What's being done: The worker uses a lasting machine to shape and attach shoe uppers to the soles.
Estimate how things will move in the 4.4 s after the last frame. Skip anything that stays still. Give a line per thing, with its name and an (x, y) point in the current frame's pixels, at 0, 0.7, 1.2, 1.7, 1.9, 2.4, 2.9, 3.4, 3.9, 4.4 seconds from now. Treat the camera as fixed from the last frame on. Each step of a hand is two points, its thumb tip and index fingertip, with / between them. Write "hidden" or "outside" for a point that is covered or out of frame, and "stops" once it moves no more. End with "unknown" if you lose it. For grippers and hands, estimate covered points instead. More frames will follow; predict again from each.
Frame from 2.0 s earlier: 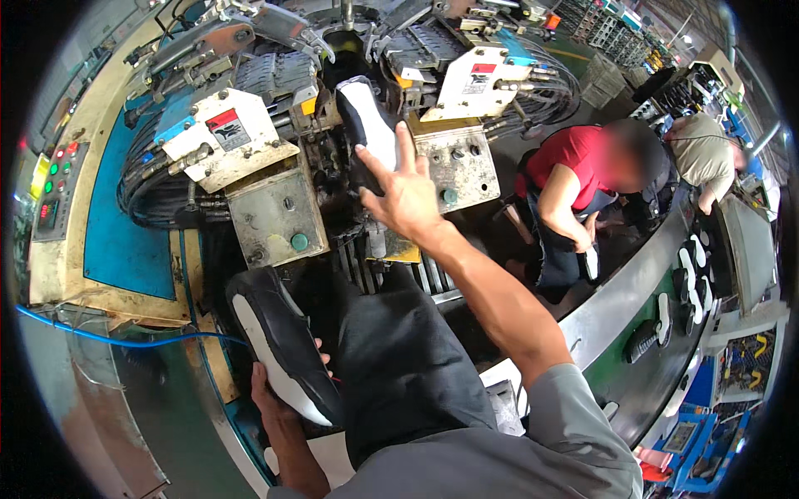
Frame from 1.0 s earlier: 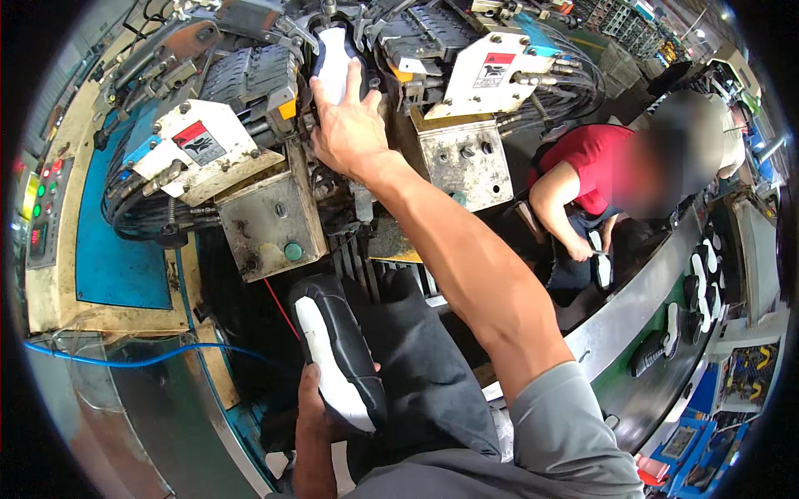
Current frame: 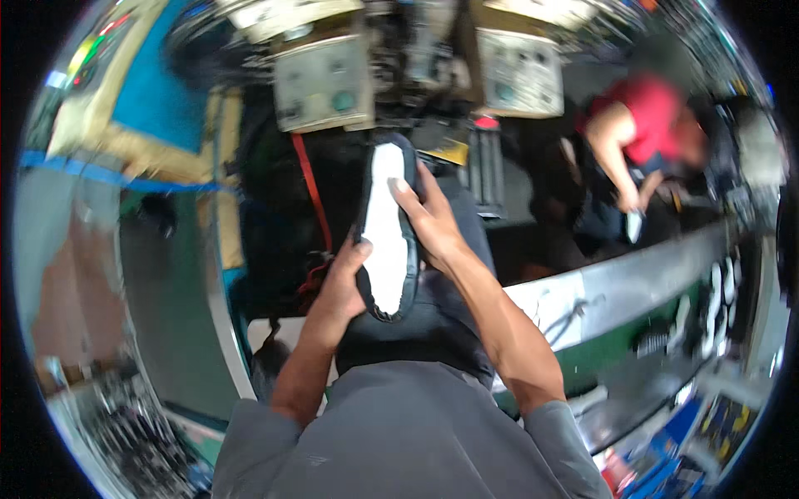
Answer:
black shoe with white insole: (387, 228) hidden hidden hidden hidden hidden (246, 260) stops
black shoe with white insole: hidden hidden (460, 434) (469, 428) (513, 423) (604, 376) (512, 263) (475, 291) (462, 292) (470, 291)
black shoe with white insole: hidden hidden (490, 437) (493, 446) (532, 446) (538, 454) stops
black shoe with white insole: hidden hidden (562, 414) (562, 414) (589, 401) (594, 410) stops
left hand: (367, 241)/(392, 222) (206, 219)/(207, 212) (519, 267)/(526, 263) (496, 263)/(502, 253) (499, 267)/(504, 256) (558, 332)/(572, 304) (520, 280)/(516, 257) (479, 274)/(481, 259) (449, 278)/(467, 258) (448, 288)/(469, 248)
right hand: (400, 185)/(419, 165) (536, 261)/(539, 243) (500, 474)/(497, 480) (456, 442)/(471, 455) (499, 434)/(509, 447) (607, 391)/(609, 380) (538, 283)/(536, 275) (507, 316)/(505, 323) (504, 311)/(498, 316) (506, 309)/(502, 308)

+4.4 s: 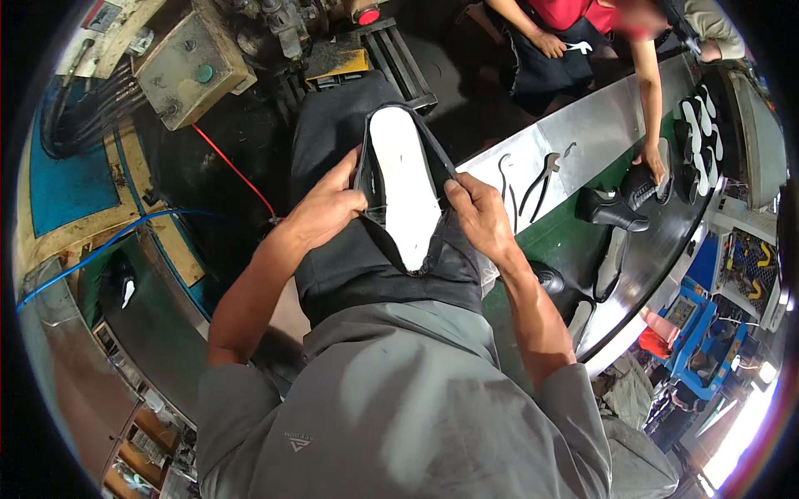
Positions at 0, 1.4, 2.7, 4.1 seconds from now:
black shoe with white insole: (404, 190) (405, 193) (422, 169) (404, 168)
left hand: (368, 196)/(376, 145) (387, 125)/(397, 107) (398, 204)/(400, 167) (371, 119)/(377, 107)
right hand: (447, 188)/(446, 190) (401, 153)/(415, 117) (414, 259)/(407, 203) (415, 251)/(395, 216)

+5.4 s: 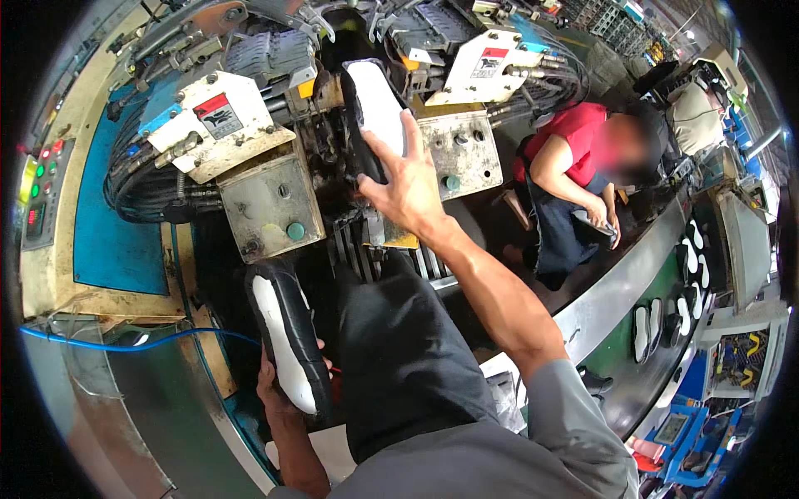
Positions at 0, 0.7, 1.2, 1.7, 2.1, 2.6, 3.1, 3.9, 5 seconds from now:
black shoe with white insole: (290, 342) (348, 336) (369, 303) (360, 269) (326, 359) hidden hidden hidden hidden
black shoe with white insole: (376, 120) (363, 102) (345, 51) (353, 68) (361, 85) stops
black shoe with number 2 on its last: hidden hidden hidden hidden hidden hidden (487, 450) (541, 397) (462, 366)
left hand: (265, 363)/(287, 321) (324, 349)/(341, 317) (345, 310)/(356, 287) (343, 294)/(341, 254) (315, 381)/(300, 358) (198, 353)/(197, 340) (461, 347)/(467, 333) (564, 381)/(576, 338) (449, 321)/(446, 319)
right hand: (363, 184)/(365, 133) (340, 167)/(343, 115) (316, 107)/(326, 72) (338, 132)/(342, 97) (370, 334)/(365, 318) (486, 353)/(485, 334) (482, 477)/(516, 472) (568, 395)/(530, 382) (453, 426)/(460, 393)

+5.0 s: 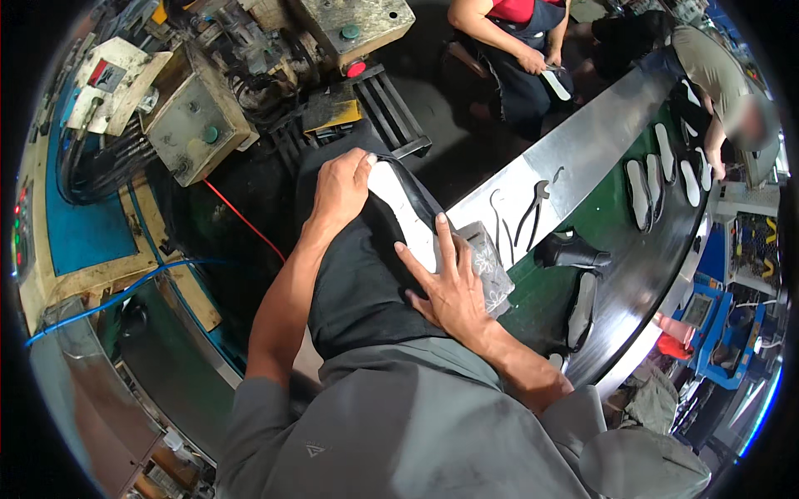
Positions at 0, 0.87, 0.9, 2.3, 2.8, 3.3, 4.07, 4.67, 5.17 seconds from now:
black shoe with white insole: outside outside outside (140, 185) (176, 197) (184, 130) (191, 183) (148, 325) hidden
black shoe with number 2 on its last: (406, 215) (393, 219) (394, 214) outside (184, 7) hidden hidden hidden outside
left hand: (368, 160)/(366, 160) (362, 169)/(365, 161) (361, 170)/(365, 162) (155, 239)/(177, 194) (192, 232)/(207, 195) (210, 180)/(208, 154) (224, 201)/(204, 182) (168, 325)/(159, 323) (444, 214)/(441, 221)
right hand: (410, 293)/(399, 244) (416, 291)/(393, 255) (417, 290)/(394, 255) (231, 57)/(211, 21) (221, 73)/(201, 31) (203, 31)/outside (240, 160)/(241, 173) (338, 230)/(333, 219) (547, 385)/(556, 389)

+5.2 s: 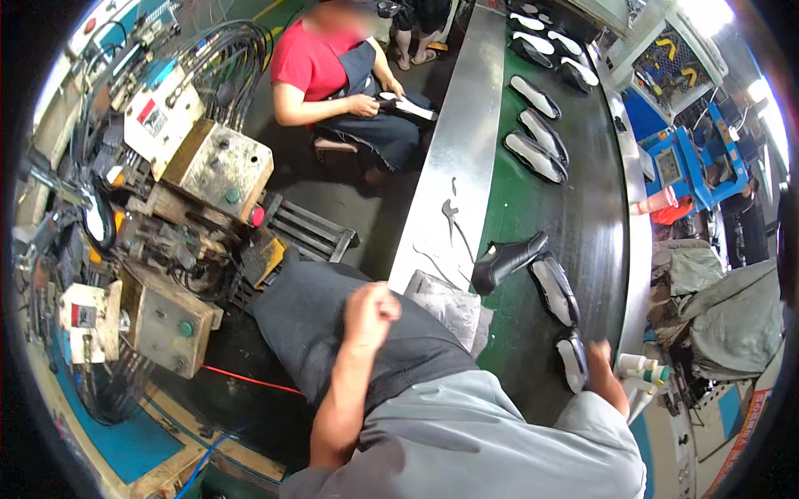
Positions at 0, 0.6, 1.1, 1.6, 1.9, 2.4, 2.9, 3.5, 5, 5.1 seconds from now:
black shoe with white insole: (572, 361) (564, 364) (559, 343) (537, 212) (398, 220) (350, 315) (354, 323) (353, 331) (365, 322) (364, 321)
black shoe with white insole: (556, 289) (544, 290) (563, 225) stops
left hand: (379, 289)/(380, 295) (404, 274)/(402, 263) (407, 287)/(407, 278) (424, 249)/(415, 228) (394, 215)/(369, 199) (320, 307)/(292, 291) (302, 308)/(295, 292) (286, 306)/(293, 304) (317, 280)/(323, 267) (325, 285)/(323, 269)
right hand: (590, 336)/(601, 332) (552, 360)/(576, 331) (553, 352)/(575, 334) (535, 222)/(545, 216) (425, 223)/(413, 215) (378, 303)/(370, 298) (337, 290)/(325, 268) (311, 296)/(314, 280) (335, 293)/(330, 268) (352, 295)/(349, 276)

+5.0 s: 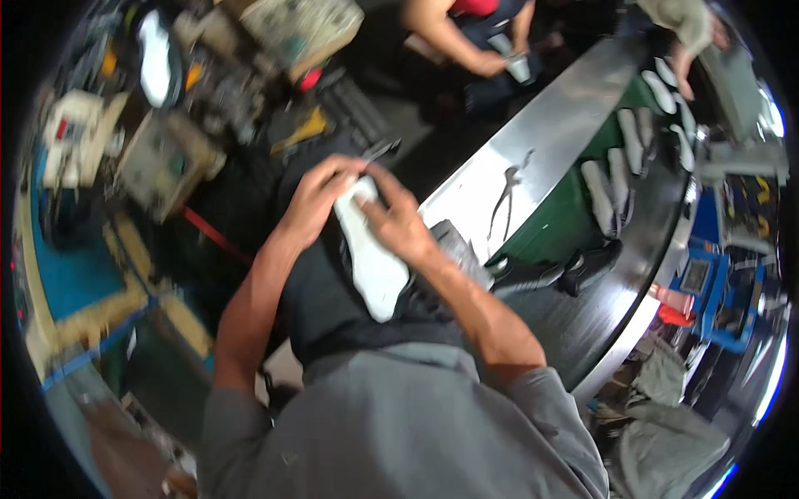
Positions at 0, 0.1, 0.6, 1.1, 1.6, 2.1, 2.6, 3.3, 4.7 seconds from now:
black shoe with number 2 on its last: (157, 59) (157, 59) (157, 59) (157, 59) (157, 59) (157, 59) (116, 173) (198, 260) hidden
black shoe with white insole: (373, 249) (372, 247) (370, 221) (364, 228) (355, 233) (369, 177) (165, 42) (159, 54) (160, 54)
left hand: (347, 178)/(360, 166) (353, 187)/(359, 169) (363, 252)/(359, 215) (321, 179)/(324, 165) (307, 185)/(315, 176) (158, 117)/(173, 110) (99, 202)/(132, 154) (177, 284)/(196, 251) (136, 61)/(137, 73)
right hand: (360, 203)/(367, 172) (376, 214)/(382, 190) (386, 296)/(368, 251) (384, 299)/(361, 272) (384, 297)/(358, 278) (384, 264)/(368, 226) (193, 104)/(161, 70) (172, 113)/(151, 80) (163, 104)/(146, 83)

